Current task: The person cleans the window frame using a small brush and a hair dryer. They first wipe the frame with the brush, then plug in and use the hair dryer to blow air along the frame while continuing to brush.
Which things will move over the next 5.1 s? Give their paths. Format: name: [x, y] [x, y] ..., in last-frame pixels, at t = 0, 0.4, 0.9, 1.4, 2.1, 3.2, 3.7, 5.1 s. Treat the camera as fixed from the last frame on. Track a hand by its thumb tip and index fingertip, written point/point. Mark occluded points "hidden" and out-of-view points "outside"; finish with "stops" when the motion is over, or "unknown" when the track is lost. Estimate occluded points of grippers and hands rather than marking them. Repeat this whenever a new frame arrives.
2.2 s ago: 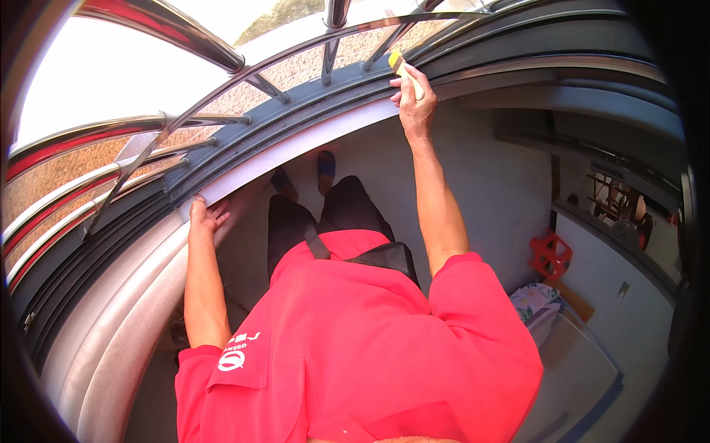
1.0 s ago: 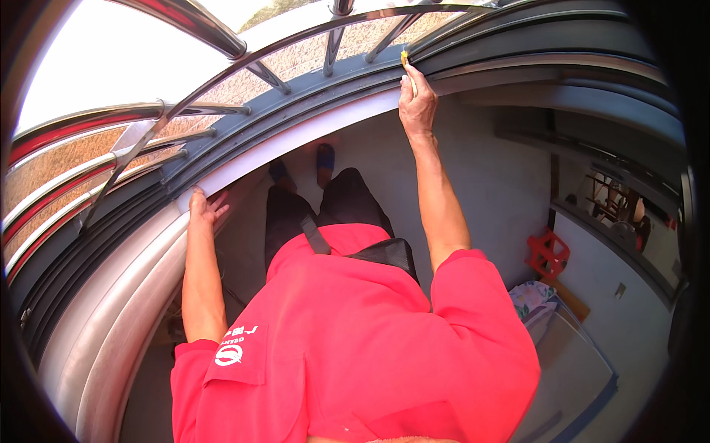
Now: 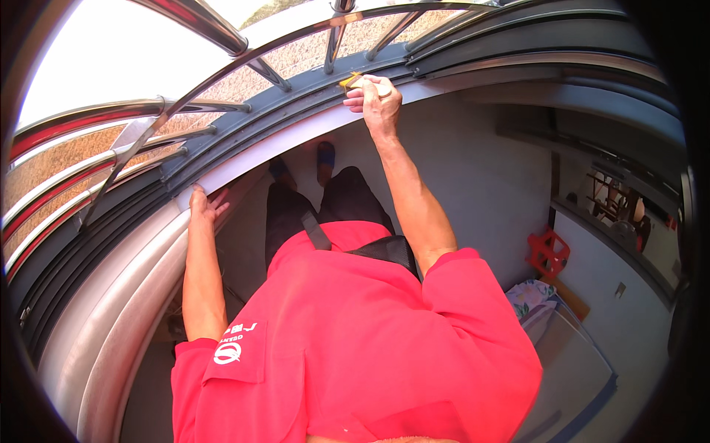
small brush with yellow bristles: [364, 84] [369, 87] [405, 80] [408, 71] [369, 80] [402, 83] [391, 95] [373, 102]
right hand: [369, 79]/[364, 77] [370, 82]/[366, 81] [404, 73]/[399, 76] [405, 65]/[404, 65] [365, 76]/[364, 75] [392, 75]/[393, 75] [382, 88]/[386, 88] [370, 100]/[371, 94]

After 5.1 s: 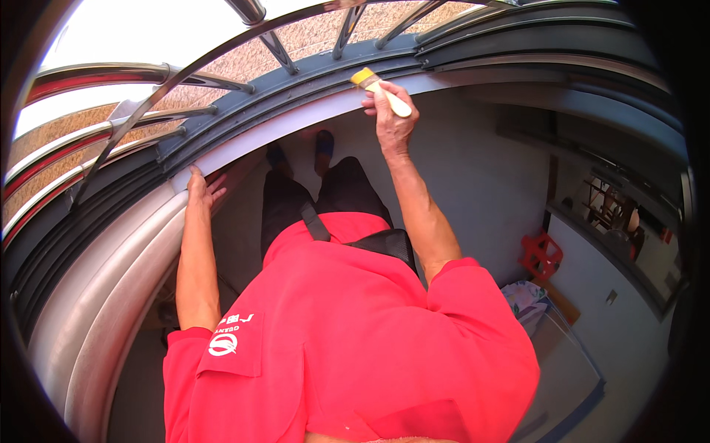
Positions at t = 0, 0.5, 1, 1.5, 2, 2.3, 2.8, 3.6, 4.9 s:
small brush with yellow bristles: [379, 91] [412, 77] [399, 76] [415, 61] [402, 65] [400, 61] [415, 49] [410, 74] [307, 89]
right hand: [377, 89]/[377, 83] [404, 77]/[407, 68] [398, 78]/[396, 66] [408, 64]/[409, 54] [397, 75]/[390, 62] [397, 65]/[394, 54] [407, 50]/[412, 41] [405, 72]/[403, 65] [310, 84]/[309, 80]

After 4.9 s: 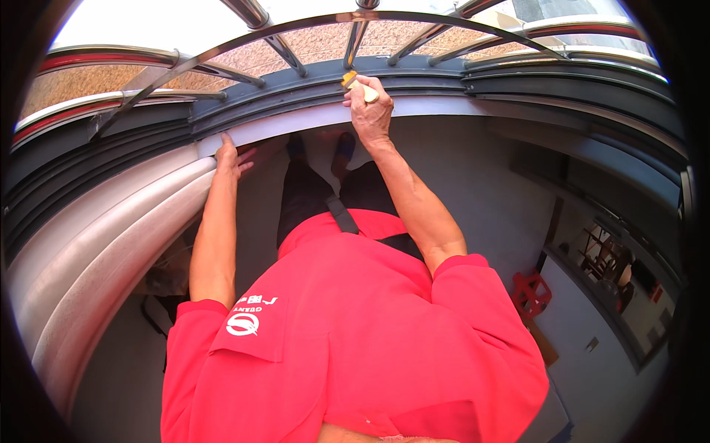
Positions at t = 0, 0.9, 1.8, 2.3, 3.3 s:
small brush with yellow bristles: [359, 86] [441, 93] [391, 91] [362, 84] [413, 115]
right hand: [364, 82]/[363, 78] [429, 95]/[426, 87] [391, 86]/[392, 84] [366, 79]/[362, 80] [406, 115]/[403, 112]

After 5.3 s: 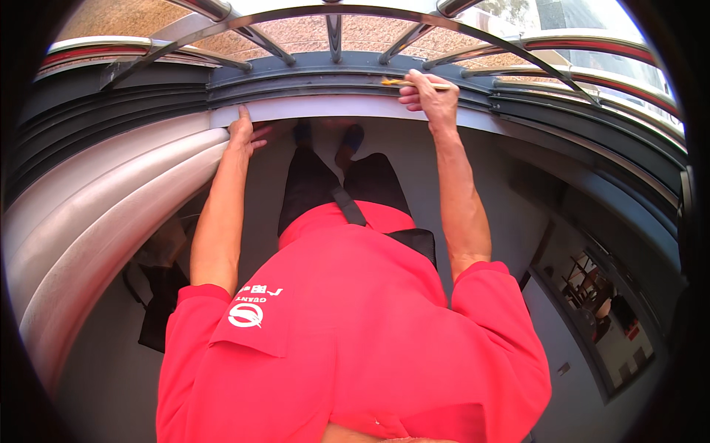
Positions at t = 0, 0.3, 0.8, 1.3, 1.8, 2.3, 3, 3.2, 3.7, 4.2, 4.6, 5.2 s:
small brush with yellow bristles: [415, 84] [419, 99] [422, 105] [411, 98] [455, 100] [437, 100] [400, 90] [430, 83] [386, 73] [361, 72] [355, 75] [350, 73]
right hand: [402, 69]/[397, 77] [411, 89]/[408, 91] [418, 98]/[415, 95] [402, 88]/[399, 93] [448, 91]/[444, 90] [424, 92]/[423, 89] [395, 88]/[394, 82] [419, 74]/[416, 72] [382, 69]/[377, 66] [364, 69]/[360, 64] [352, 74]/[348, 69] [344, 70]/[339, 66]

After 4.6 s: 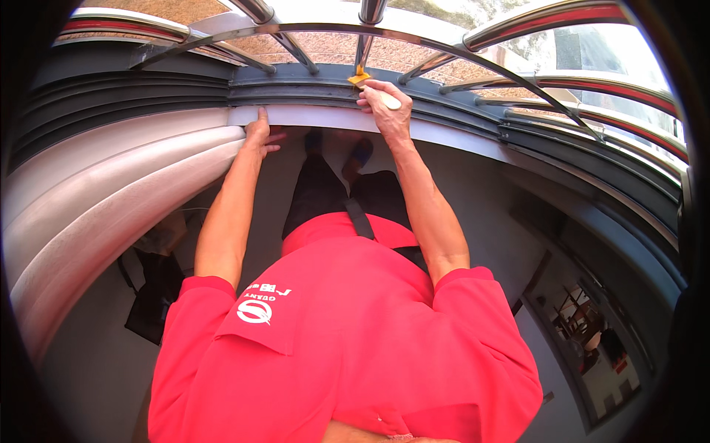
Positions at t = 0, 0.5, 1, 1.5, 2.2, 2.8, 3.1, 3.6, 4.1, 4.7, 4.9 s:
small brush with yellow bristles: [374, 91] [370, 89] [347, 96] [369, 101] [462, 129] [443, 127] [459, 124] [455, 118] [450, 113] [402, 96] [350, 83]
pale pink curtain: [102, 205] [100, 204] [101, 204] [109, 203] [101, 207] [87, 209] [70, 207] stops
left hand: [263, 105]/[265, 119] [265, 105]/[262, 121] [268, 105]/[263, 121] [267, 103]/[271, 116] [208, 161]/[208, 157] [146, 167]/[138, 165] [112, 156]/[100, 158] [116, 149]/[90, 144] stops
right hand: [371, 90]/[367, 85] [364, 85]/[359, 80] [344, 98]/[340, 93] [366, 101]/[364, 95] [451, 118]/[456, 114] [436, 120]/[439, 116] [451, 115]/[449, 113] [450, 110]/[449, 110] [440, 102]/[438, 101] [395, 87]/[398, 94] [347, 74]/[347, 81]

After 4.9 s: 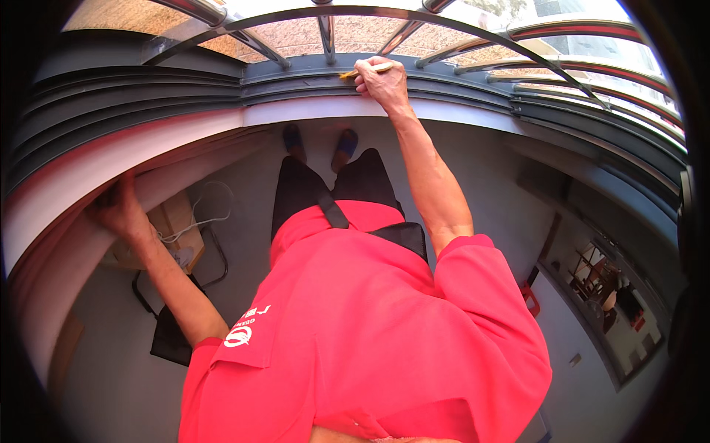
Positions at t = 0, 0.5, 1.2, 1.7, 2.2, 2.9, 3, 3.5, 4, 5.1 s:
small brush with yellow bristles: [367, 71] [337, 80] [320, 81] [307, 81] [320, 88] [314, 70] [336, 86] [360, 68] [441, 84] [410, 95]
pale pink curtain: [78, 241] [74, 247] [74, 265] [75, 265] [78, 263] [77, 260] [78, 259] [77, 249] [82, 245] [83, 242]
left hand: [126, 163]/[90, 164] [130, 161]/[92, 166] [133, 165]/[95, 176] [136, 162]/[94, 175] [134, 164]/[97, 174] [137, 163]/[92, 181] [136, 163]/[92, 184] [131, 162]/[99, 166] stops
right hand: [364, 63]/[363, 69] [327, 73]/[327, 77] [310, 77]/[310, 78] [298, 82]/[296, 78] [316, 90]/[314, 83] [309, 73]/[311, 64] [328, 86]/[329, 78] [350, 63]/[352, 57] [430, 77]/[430, 72] [410, 92]/[410, 86]

